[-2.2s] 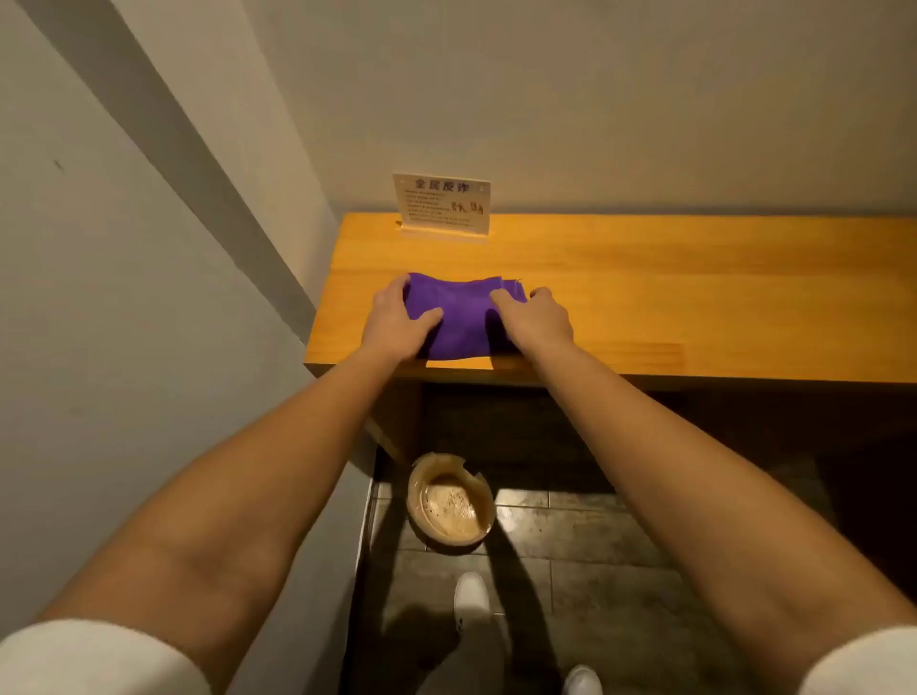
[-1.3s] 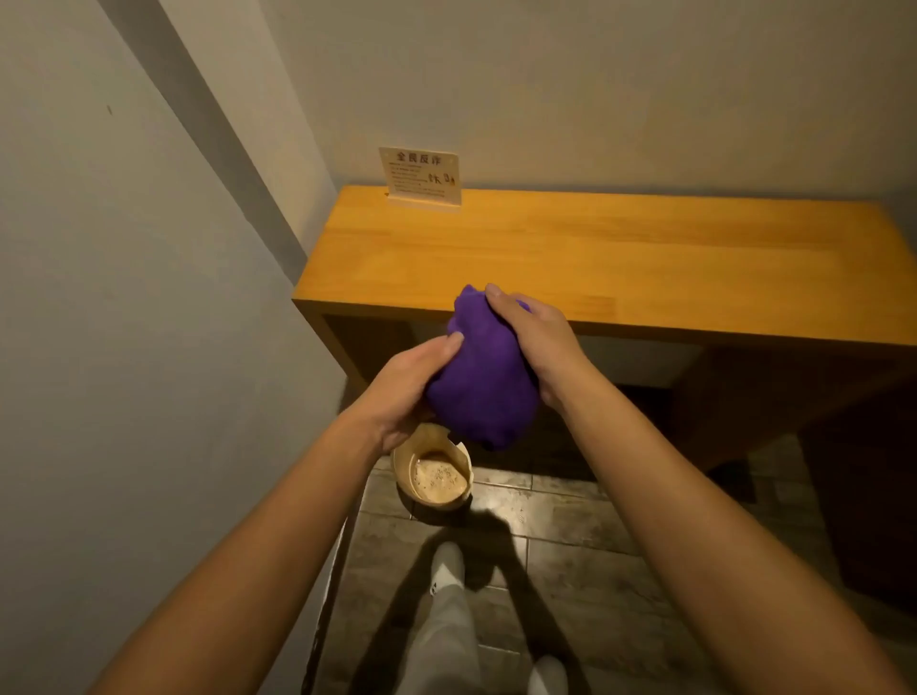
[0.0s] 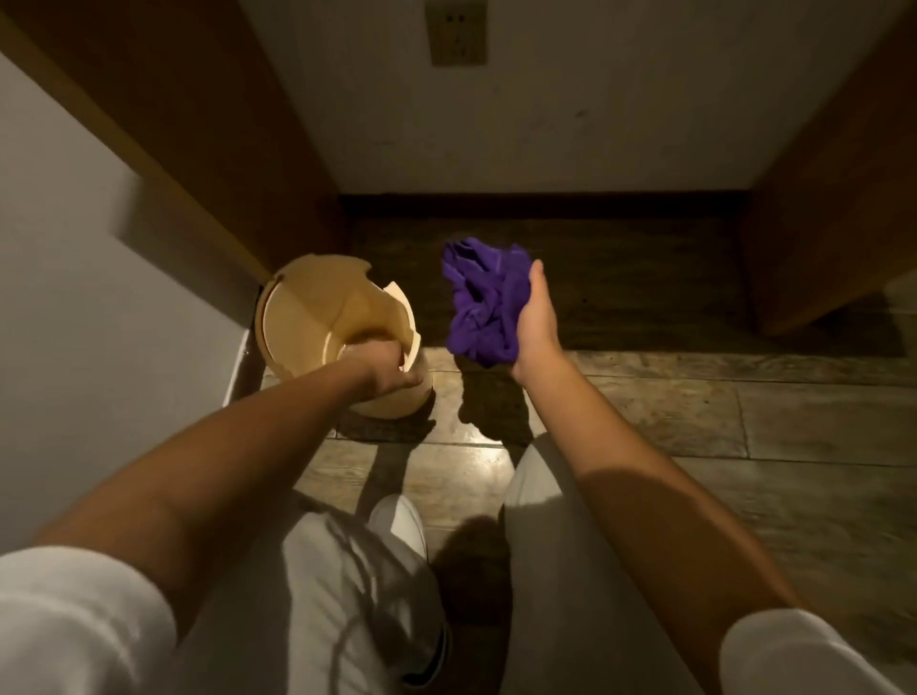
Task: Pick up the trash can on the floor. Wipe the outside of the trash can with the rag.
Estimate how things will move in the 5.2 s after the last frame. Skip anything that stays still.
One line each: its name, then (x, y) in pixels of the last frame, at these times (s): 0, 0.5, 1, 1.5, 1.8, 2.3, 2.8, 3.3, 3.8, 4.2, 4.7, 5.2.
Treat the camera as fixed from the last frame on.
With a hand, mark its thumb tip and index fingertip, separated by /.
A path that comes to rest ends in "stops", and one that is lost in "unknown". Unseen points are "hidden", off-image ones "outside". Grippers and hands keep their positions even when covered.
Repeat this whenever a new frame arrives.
purple rag: (486, 301) (486, 287) (362, 305) (412, 313) (425, 325) (451, 313) (470, 351) (448, 325) (466, 388) (386, 294) (459, 332) (395, 314)
beige plastic trash can: (344, 334) (386, 358) (398, 361) (387, 362) (377, 361) (389, 349) (382, 355) (386, 353) (384, 344) (383, 357) (381, 369) (404, 358)
left hand: (419, 375)/(398, 369) (344, 331)/(348, 331) (327, 292)/(367, 303) (344, 295)/(366, 329) (317, 288)/(336, 321) (342, 272)/(348, 305) (306, 279)/(306, 308) (329, 279)/(328, 298) (322, 272)/(323, 296) (335, 290)/(363, 304) (308, 306)/(318, 327) (357, 298)/(393, 325)
right hand: (527, 265)/(500, 287) (497, 250)/(487, 254) (348, 327)/(354, 308) (410, 315)/(414, 313) (416, 345)/(428, 328) (445, 318)/(457, 295) (460, 360)/(479, 339) (445, 339)/(452, 318) (468, 367)/(478, 358) (384, 308)/(390, 277) (449, 346)/(460, 332) (385, 341)/(393, 311)

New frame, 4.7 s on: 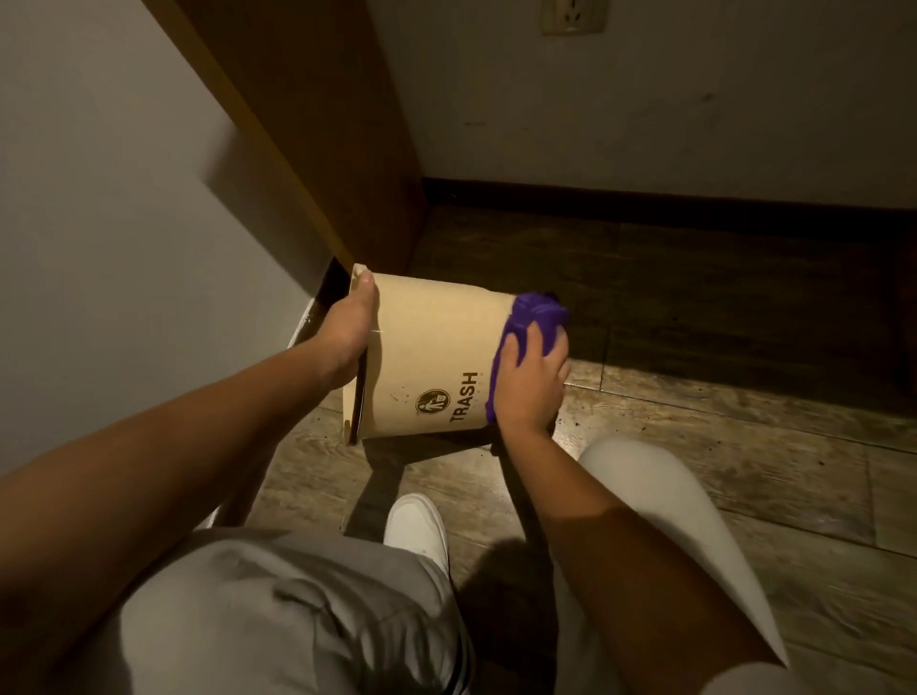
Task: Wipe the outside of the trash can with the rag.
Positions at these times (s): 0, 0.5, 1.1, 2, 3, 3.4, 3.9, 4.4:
purple rag: (524, 327) (457, 291) (517, 354) (527, 387) (544, 352) (505, 342) (515, 451) (504, 343)
beige plastic trash can: (434, 355) (460, 345) (424, 377) (432, 363) (440, 370) (432, 359) (441, 342) (435, 337)
left hand: (367, 270)/(376, 299) (418, 267)/(453, 304) (421, 299)/(429, 329) (384, 290)/(383, 319) (395, 327)/(401, 354) (381, 300)/(388, 307) (393, 270)/(389, 280) (406, 291)/(412, 297)
right hand: (511, 340)/(526, 327) (441, 318)/(455, 288) (532, 336)/(548, 327) (545, 372)/(555, 373) (562, 333)/(575, 331) (508, 335)/(521, 329) (519, 428)/(540, 423) (516, 321)/(531, 301)

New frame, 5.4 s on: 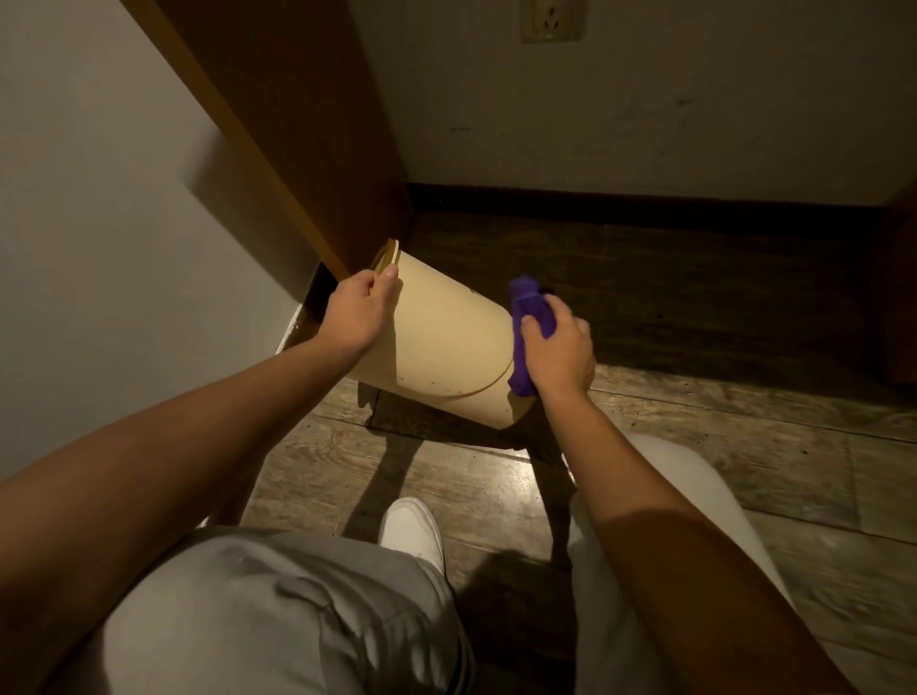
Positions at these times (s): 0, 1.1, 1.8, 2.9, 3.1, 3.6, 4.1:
purple rag: (526, 330) (521, 399) (501, 312) (524, 302) (500, 328) (506, 396) (402, 317)
beige plastic trash can: (441, 341) (430, 327) (438, 335) (438, 333) (430, 337) (439, 326) (440, 365)
left hand: (389, 264)/(396, 293) (377, 256)/(373, 267) (394, 271)/(394, 282) (387, 289)/(392, 283) (387, 286)/(398, 284) (405, 298)/(404, 286) (365, 281)/(406, 309)
right hand: (531, 316)/(549, 299) (515, 364)/(527, 369) (489, 333)/(504, 300) (521, 279)/(537, 259) (485, 337)/(505, 322) (501, 354)/(513, 353) (394, 356)/(404, 314)

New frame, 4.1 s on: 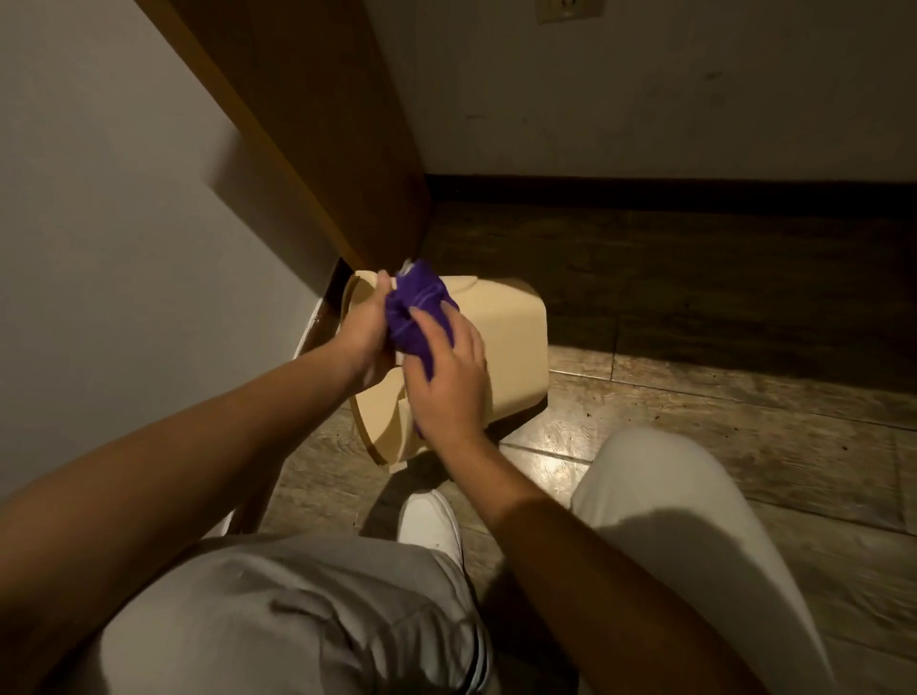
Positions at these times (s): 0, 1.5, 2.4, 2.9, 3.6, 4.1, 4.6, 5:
purple rag: (417, 310) (545, 301) (421, 307) (516, 333) (467, 333) (503, 442) (523, 364) (496, 342)
beige plastic trash can: (456, 358) (436, 323) (459, 329) (427, 332) (423, 354) (425, 339) (426, 334) (434, 324)
left hand: (380, 275)/(421, 302) (412, 352)/(419, 310) (412, 331)/(427, 335) (374, 308)/(389, 311) (395, 302)/(407, 297) (420, 280)/(424, 275) (407, 348)/(411, 349) (418, 308)/(424, 284)
right hand: (409, 349)/(419, 307) (557, 283)/(557, 282) (420, 306)/(430, 277) (508, 343)/(523, 334) (466, 301)/(477, 281) (504, 408)/(528, 399) (533, 335)/(544, 328) (500, 312)/(513, 289)

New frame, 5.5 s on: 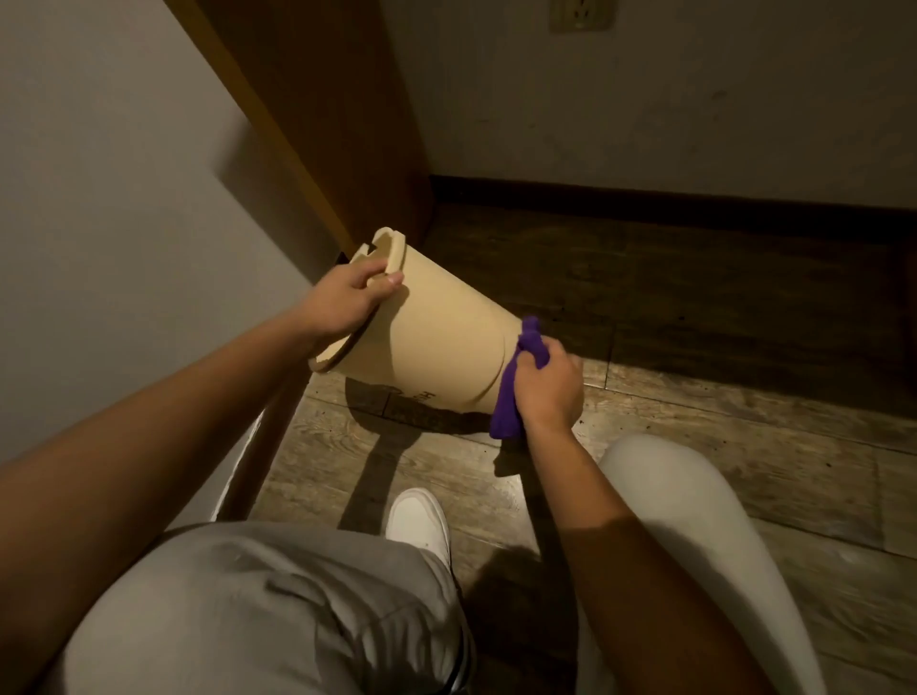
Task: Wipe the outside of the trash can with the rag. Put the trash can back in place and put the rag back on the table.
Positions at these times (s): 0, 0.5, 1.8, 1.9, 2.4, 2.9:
purple rag: (516, 377) (512, 349) hidden hidden hidden hidden
beige plastic trash can: (426, 327) (423, 331) outside stops
left hand: (397, 274)/(390, 263) (416, 386)/(430, 371) unknown
right hand: (527, 351)/(539, 338) (474, 282)/(495, 295) unknown

